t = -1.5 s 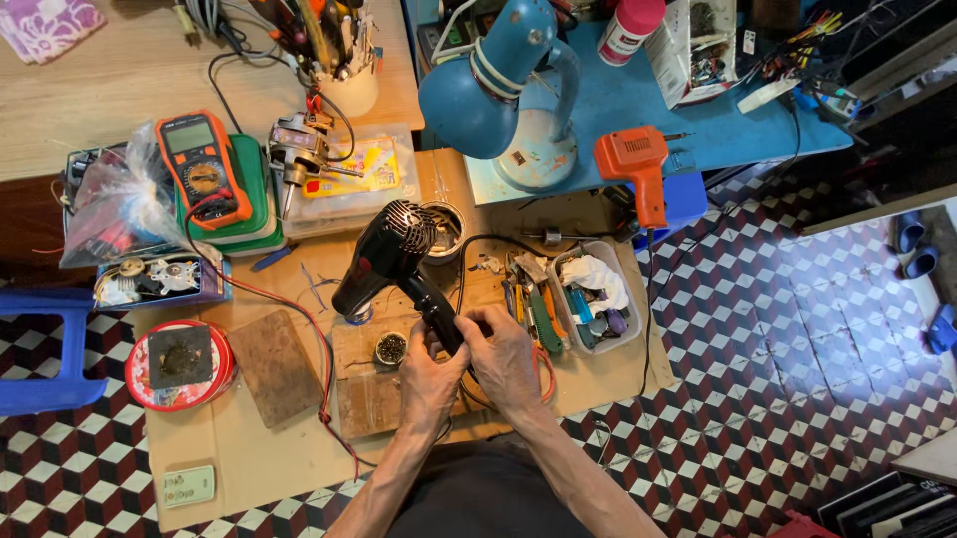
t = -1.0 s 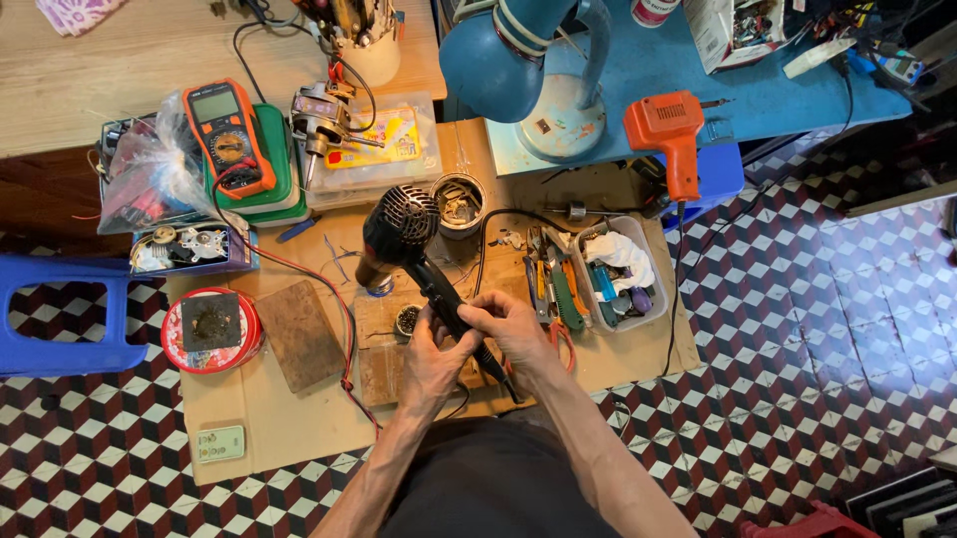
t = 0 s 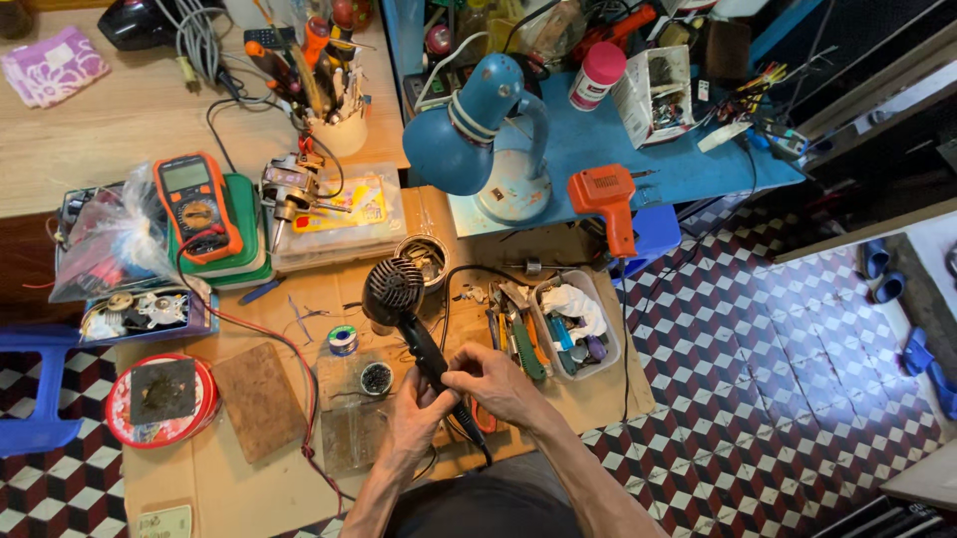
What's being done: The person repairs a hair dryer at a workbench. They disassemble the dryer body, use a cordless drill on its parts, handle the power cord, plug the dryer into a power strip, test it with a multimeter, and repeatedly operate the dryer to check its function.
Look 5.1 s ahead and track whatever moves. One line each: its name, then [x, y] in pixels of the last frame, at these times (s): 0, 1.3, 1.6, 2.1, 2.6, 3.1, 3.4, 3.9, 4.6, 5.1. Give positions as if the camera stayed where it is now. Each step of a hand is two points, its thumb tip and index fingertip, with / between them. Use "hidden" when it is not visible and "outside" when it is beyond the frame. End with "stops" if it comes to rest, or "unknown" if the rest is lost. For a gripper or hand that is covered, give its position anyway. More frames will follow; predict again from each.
black hair dryer: [399, 309] [420, 300] [441, 292] [396, 287] [367, 316] [358, 313] [344, 315] [341, 314] [358, 318] [364, 325]
yellow and black cordless drill: hidden [617, 236] [675, 249] [729, 327] [565, 428] [535, 434] [517, 421] [505, 419] [509, 413] [504, 419]
left hand: [456, 388]/[446, 363] [497, 326]/[470, 324] [508, 326]/[489, 320] [457, 340]/[440, 333] [396, 396]/[381, 372] [387, 396]/[382, 373] [371, 396]/[367, 371] [367, 392]/[363, 369] [376, 401]/[367, 374] [375, 407]/[367, 375]
right hand: [449, 377]/[453, 379] [601, 215]/[604, 216] [660, 259]/[661, 259] [689, 339]/[691, 325] [537, 461]/[527, 426] [510, 467]/[508, 440] [492, 456]/[492, 423] [480, 455]/[478, 429] [485, 453]/[483, 438] [482, 457]/[482, 444]

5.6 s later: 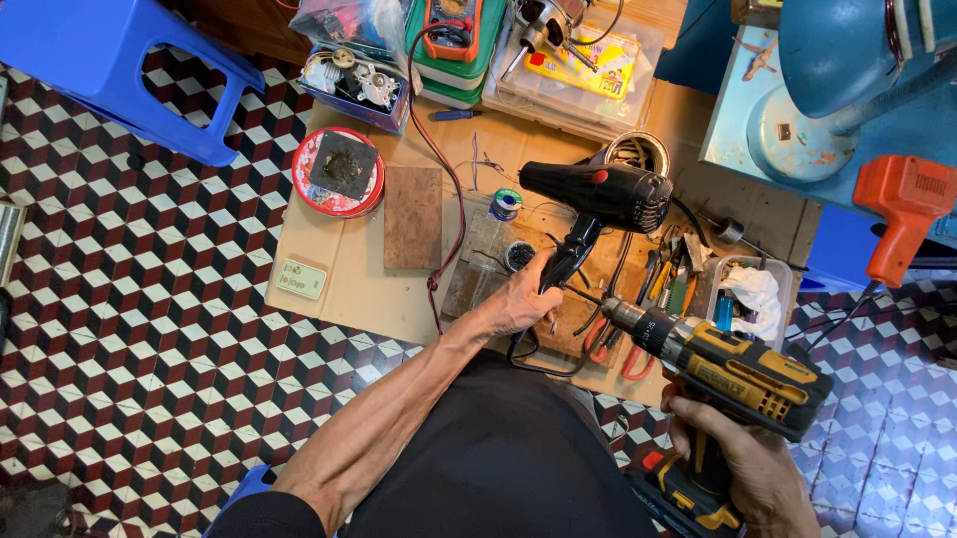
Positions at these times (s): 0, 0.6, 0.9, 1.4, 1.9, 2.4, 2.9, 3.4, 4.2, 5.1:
black hair dryer: [594, 203] [583, 208] [577, 208] [564, 206] [568, 207] [460, 173] [482, 190] [462, 184] stops
yellow and black cordless drill: [724, 384] [705, 374] [698, 369] [678, 356] [686, 363] [681, 297] [640, 237] [647, 235] [654, 309] [666, 324]
left hand: [560, 293]/[563, 253] [550, 292]/[551, 261] [547, 291]/[547, 265] [536, 285]/[538, 255] [532, 284]/[537, 257] [485, 260]/[489, 247] [497, 265]/[483, 252] [487, 252]/[462, 225] [504, 195]/[528, 216] [515, 224]/[521, 218]
right hand: [678, 404]/[672, 396] [665, 397]/[661, 389] [660, 394]/[654, 380] [646, 381]/[640, 375] [663, 390]/[659, 375] [647, 309]/[648, 303] [611, 247]/[614, 240] [616, 245]/[617, 241] [607, 326]/[604, 310] [623, 347]/[626, 318]

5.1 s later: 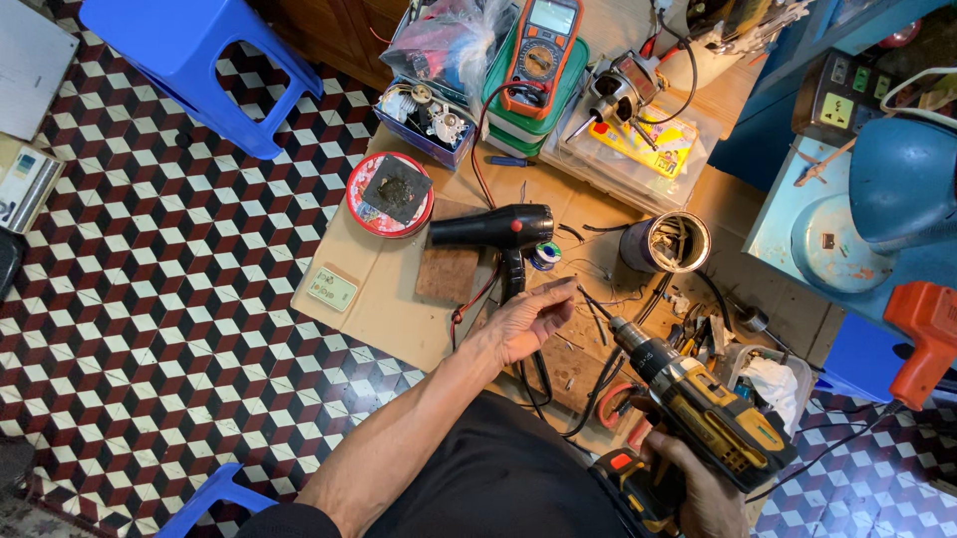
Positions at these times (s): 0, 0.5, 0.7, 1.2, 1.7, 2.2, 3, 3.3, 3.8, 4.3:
black hair dryer: [505, 235] [505, 235] [505, 235] [505, 235] [505, 235] [525, 229] [557, 252] stops
yellow and black cordless drill: [706, 423] [721, 431] [724, 434] [729, 447] [739, 436] [743, 410] [714, 411] [707, 404] [706, 397] [704, 395]
left hand: [564, 290]/[570, 284] [565, 303]/[573, 299] [566, 303]/[572, 303] [580, 314]/[576, 321] [568, 312]/[547, 296] [556, 261]/[521, 254] [561, 294]/[545, 278] [568, 299]/[545, 280] stops
right hand: [659, 438]/[663, 407] [673, 453]/[679, 407] [680, 458]/[685, 401] [685, 469]/[685, 426] [696, 448]/[697, 408] [708, 425]/[704, 389] [678, 430]/[670, 419] [671, 425]/[665, 418] [666, 416]/[660, 406] [666, 415]/[657, 395]

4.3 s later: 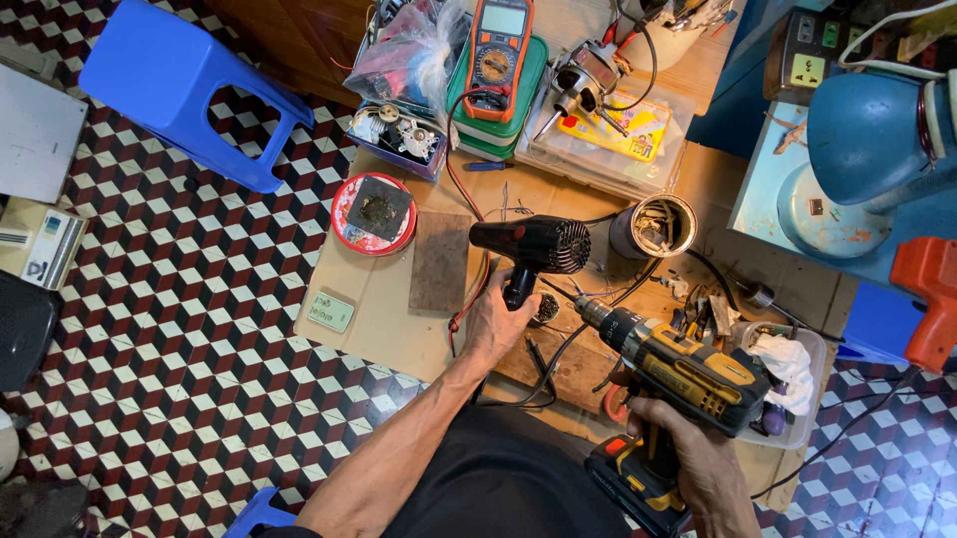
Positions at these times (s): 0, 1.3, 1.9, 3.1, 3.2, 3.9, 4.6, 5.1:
yellow and black cordless drill: [677, 381] [667, 379] [665, 381] [659, 381] stops
right hand: [639, 406]/[631, 385] [632, 403]/[627, 395] [626, 405]/[617, 386] [623, 404]/[613, 384] [621, 402]/[613, 385] [626, 404]/[618, 389] [623, 408]/[617, 399] [623, 408]/[617, 401]

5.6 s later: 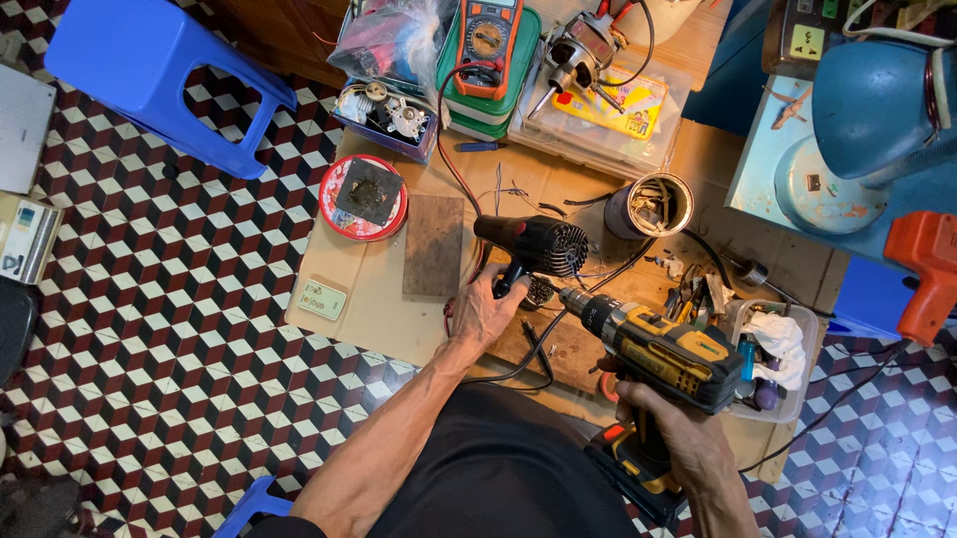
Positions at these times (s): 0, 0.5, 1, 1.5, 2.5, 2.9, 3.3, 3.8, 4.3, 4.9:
black hair dryer: [531, 250] [534, 250] [539, 257] [542, 260] [543, 278] [545, 284] [534, 285] [547, 254] [599, 279] [673, 275]
yellow and black cordless drill: [661, 365] [667, 365] [671, 366] [677, 368] [663, 381] [663, 388] [636, 394] outside [927, 359] [857, 315]
left hand: [528, 281]/[506, 270] [534, 292]/[516, 271] [536, 298]/[527, 275] [538, 302]/[528, 281] [533, 319]/[528, 299] [534, 324]/[527, 309] [527, 327]/[512, 317] [534, 278]/[542, 289] [605, 317]/[602, 318] [705, 305]/[692, 301]
right hand: [622, 388]/[613, 372] [629, 385]/[623, 382] [632, 385]/[625, 383] [637, 388]/[630, 385] [634, 410]/[630, 395] [633, 409]/[637, 399] [613, 419]/[623, 386] outside [902, 354]/[889, 346] [858, 261]/[846, 265]

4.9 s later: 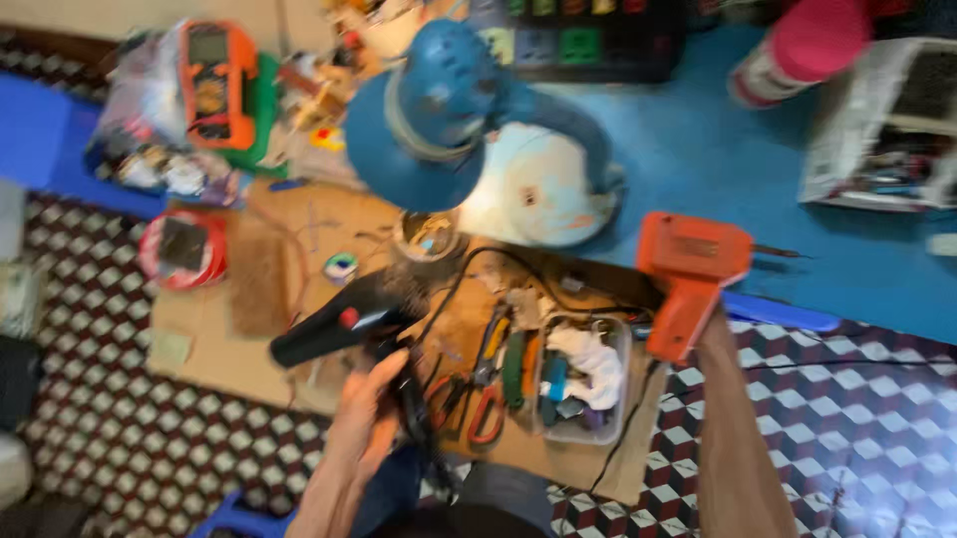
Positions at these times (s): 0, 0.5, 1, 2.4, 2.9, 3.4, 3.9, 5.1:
black hair dryer: [366, 326] [333, 333] [278, 322] [282, 346] [290, 347] [282, 372] [45, 293] [148, 348]
yellow and black cordless drill: [669, 339] [617, 302] stops
left hand: [398, 359]/[409, 349] [373, 346]/[383, 332] [298, 367]/[326, 351] [324, 398]/[344, 369] [343, 385]/[350, 373] [314, 423]/[342, 391] [132, 343]/[165, 321] [198, 414]/[217, 390]
right hand: [678, 270]/[671, 273] [383, 423]/[420, 381] [300, 426]/[336, 407] [302, 455]/[318, 445] [307, 452]/[344, 431] [281, 484]/[304, 476] outside/[349, 529] [218, 433]/[243, 421]

